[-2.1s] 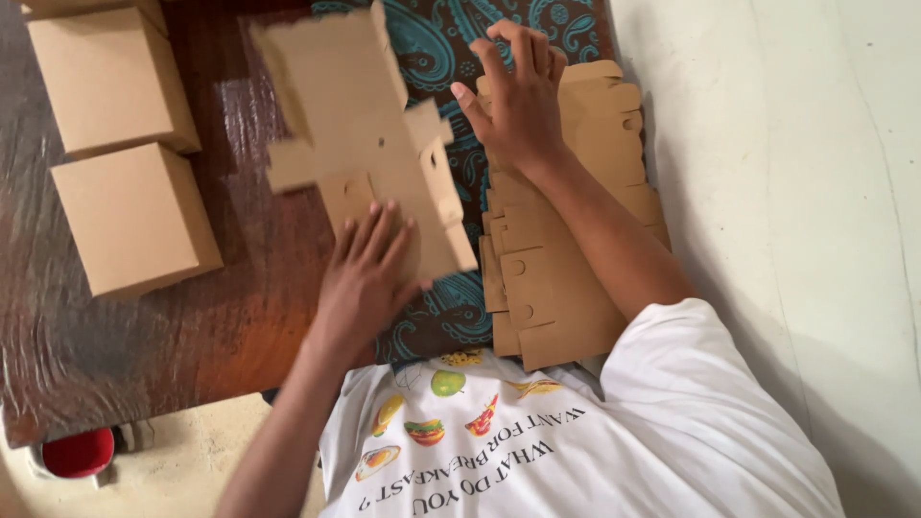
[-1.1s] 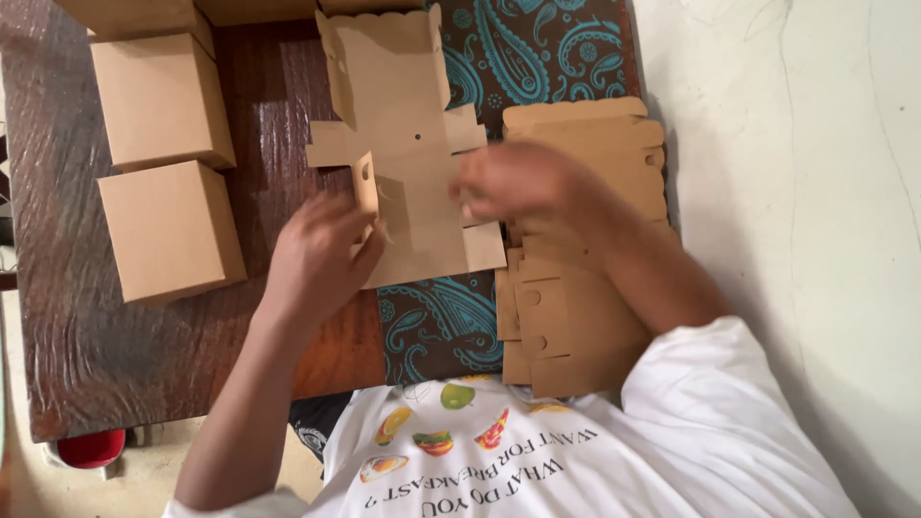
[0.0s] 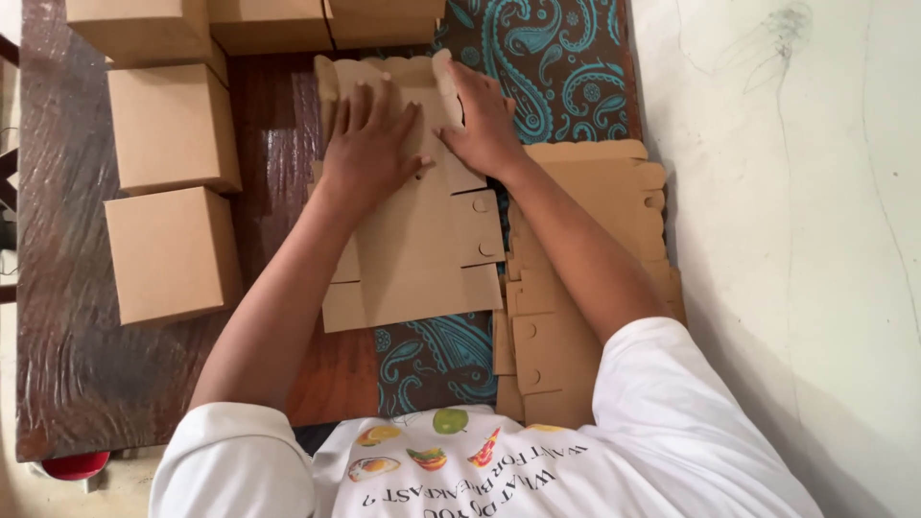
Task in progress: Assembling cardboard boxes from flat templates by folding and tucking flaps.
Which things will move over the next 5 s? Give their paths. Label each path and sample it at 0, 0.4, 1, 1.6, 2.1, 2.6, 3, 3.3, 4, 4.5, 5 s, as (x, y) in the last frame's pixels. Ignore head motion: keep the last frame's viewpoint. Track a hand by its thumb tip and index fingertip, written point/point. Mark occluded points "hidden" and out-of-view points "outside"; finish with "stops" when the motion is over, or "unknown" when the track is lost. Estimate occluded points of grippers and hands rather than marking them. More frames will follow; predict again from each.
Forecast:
left hand: (429, 160)/(414, 104) (424, 139)/(411, 109) (427, 140)/(418, 111) (427, 140)/(419, 105) (434, 142)/(444, 106) (437, 148)/(446, 98) (439, 153)/(447, 97) (438, 157)/(448, 97) (439, 156)/(444, 101) (441, 159)/(448, 113) (442, 158)/(450, 114)
right hand: (436, 125)/(443, 62) (439, 127)/(443, 51) (449, 114)/(429, 54) (451, 106)/(440, 39) (464, 94)/(448, 48) (452, 95)/(444, 74) (448, 92)/(441, 81) (449, 91)/(438, 80) (446, 88)/(446, 69) (457, 81)/(457, 79) (452, 85)/(450, 84)

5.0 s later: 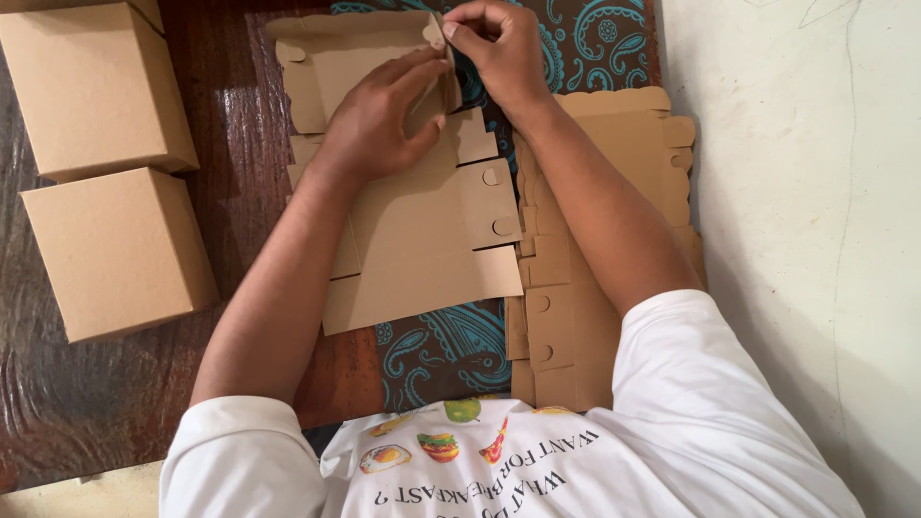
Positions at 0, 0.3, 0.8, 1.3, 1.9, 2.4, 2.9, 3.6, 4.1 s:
left hand: (439, 118)/(447, 63) (437, 113)/(441, 57) (288, 48)/(265, 4) (299, 51)/(289, 59) (322, 34)/(332, 32) (301, 35)/(292, 21) (314, 30)/(298, 23) (313, 41)/(307, 60) (309, 47)/(300, 70)
right hand: (446, 25)/(444, 23) (441, 25)/(439, 10) (444, 35)/(439, 20) (364, 146)/(341, 103) (356, 115)/(336, 36) (360, 121)/(339, 46) (360, 138)/(331, 61) (359, 143)/(344, 100) (355, 144)/(356, 115)

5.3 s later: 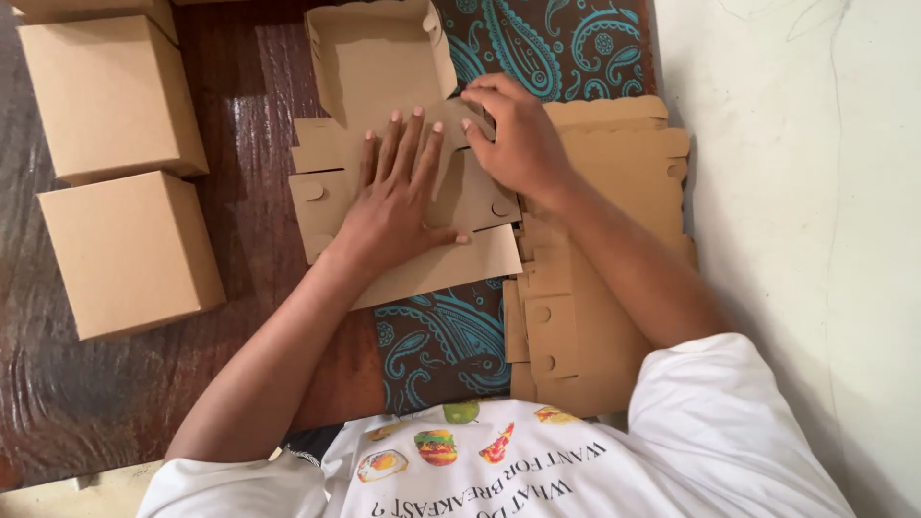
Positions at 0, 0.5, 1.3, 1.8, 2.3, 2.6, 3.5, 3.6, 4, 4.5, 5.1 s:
left hand: (471, 239)/(437, 127) (454, 224)/(456, 151) (447, 201)/(446, 185) (444, 203)/(452, 165) (447, 203)/(449, 136) (450, 197)/(461, 137) (450, 198)/(472, 151) (450, 201)/(472, 154) (452, 212)/(474, 154) (453, 220)/(477, 157) (458, 220)/(469, 177)
right hand: (466, 115)/(464, 90) (464, 144)/(450, 126) (465, 134)/(455, 87) (481, 127)/(464, 98) (490, 130)/(469, 136) (485, 143)/(468, 148) (480, 142)/(476, 128) (481, 144)/(476, 127) (471, 148)/(470, 130) (474, 148)/(476, 132) (480, 144)/(477, 133)

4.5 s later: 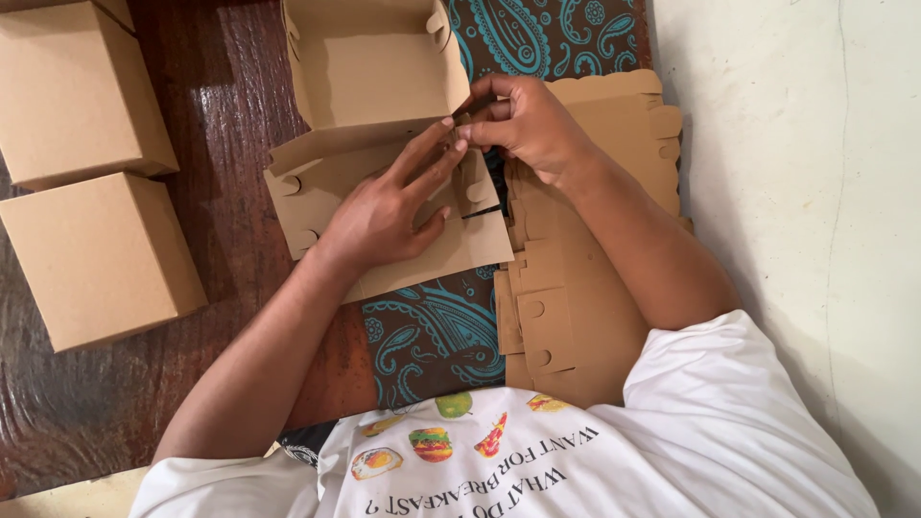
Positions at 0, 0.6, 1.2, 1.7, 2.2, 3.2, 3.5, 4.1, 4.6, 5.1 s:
brown cardboard box template: (381, 137) (384, 136) (384, 138) (385, 135) (398, 129) (410, 130) (402, 125) stops
left hand: (441, 209)/(463, 142) (446, 209)/(455, 163) (444, 208)/(457, 162) (426, 182)/(427, 181) (320, 127)/(293, 152) (363, 174)/(349, 185) (336, 162)/(320, 170) (344, 164)/(341, 156) (316, 137)/(302, 125) (324, 133)/(316, 119)
right hand: (461, 132)/(461, 115) (466, 127)/(463, 115) (453, 130)/(459, 121) (453, 127)/(485, 149) (466, 117)/(489, 131) (368, 234)/(357, 165) (368, 220)/(347, 150) stops

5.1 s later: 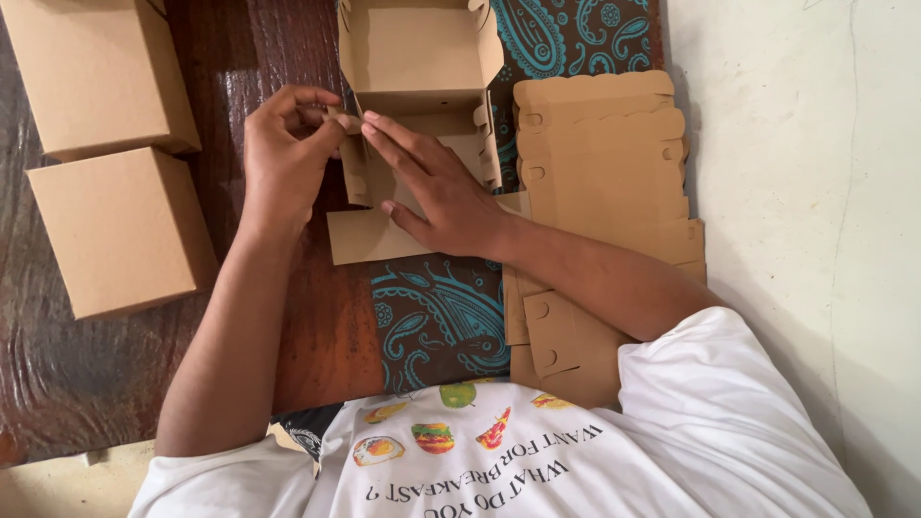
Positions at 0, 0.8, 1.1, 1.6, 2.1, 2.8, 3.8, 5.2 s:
brown cardboard box template: (420, 115) (421, 116) (421, 116) (420, 115) (421, 114) (379, 87) (388, 88) (388, 67)
left hand: (346, 118)/(340, 104) (354, 119)/(340, 103) (336, 115)/(347, 97) (351, 116)/(345, 117) (359, 110)/(349, 145) (305, 123)/(284, 141) (502, 212)/(516, 187) (466, 140)/(462, 113)
right hand: (382, 201)/(368, 129) (386, 213)/(361, 144) (387, 213)/(362, 142) (389, 213)/(368, 144) (390, 216)/(367, 154) (479, 69)/(476, 81) (468, 119)/(503, 120) (465, 108)/(466, 94)

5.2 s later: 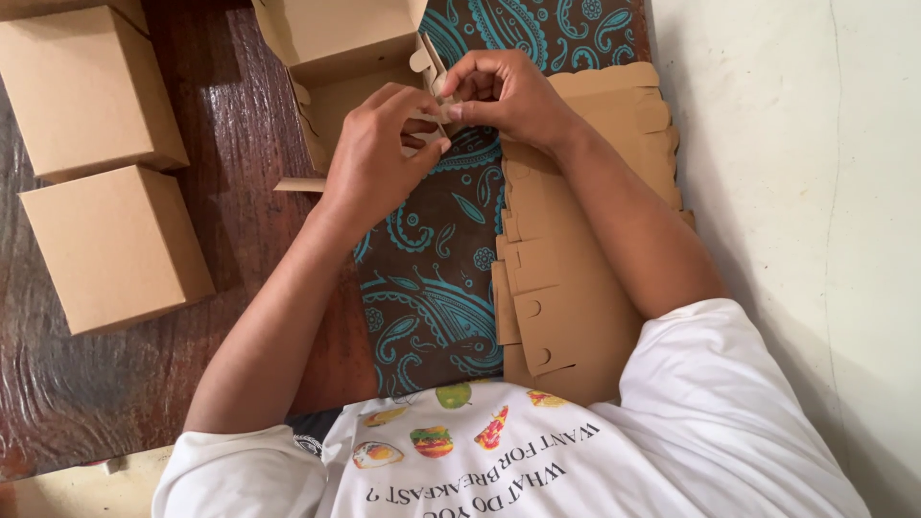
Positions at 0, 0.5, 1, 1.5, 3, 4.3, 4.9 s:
brown cardboard box template: (363, 75) (362, 77) (364, 78) (364, 78) (362, 80) (377, 58) (427, 88)
left hand: (445, 143)/(439, 116) (442, 139)/(447, 115) (443, 135)/(442, 106) (442, 136)/(442, 112) (433, 122)/(428, 97) (360, 150)/(334, 184) (375, 154)/(355, 182)
right hand: (443, 111)/(443, 97) (441, 117)/(447, 77) (449, 111)/(457, 103) (447, 113)/(463, 94) (451, 114)/(473, 133) (438, 124)/(452, 100) (388, 205)/(389, 217)

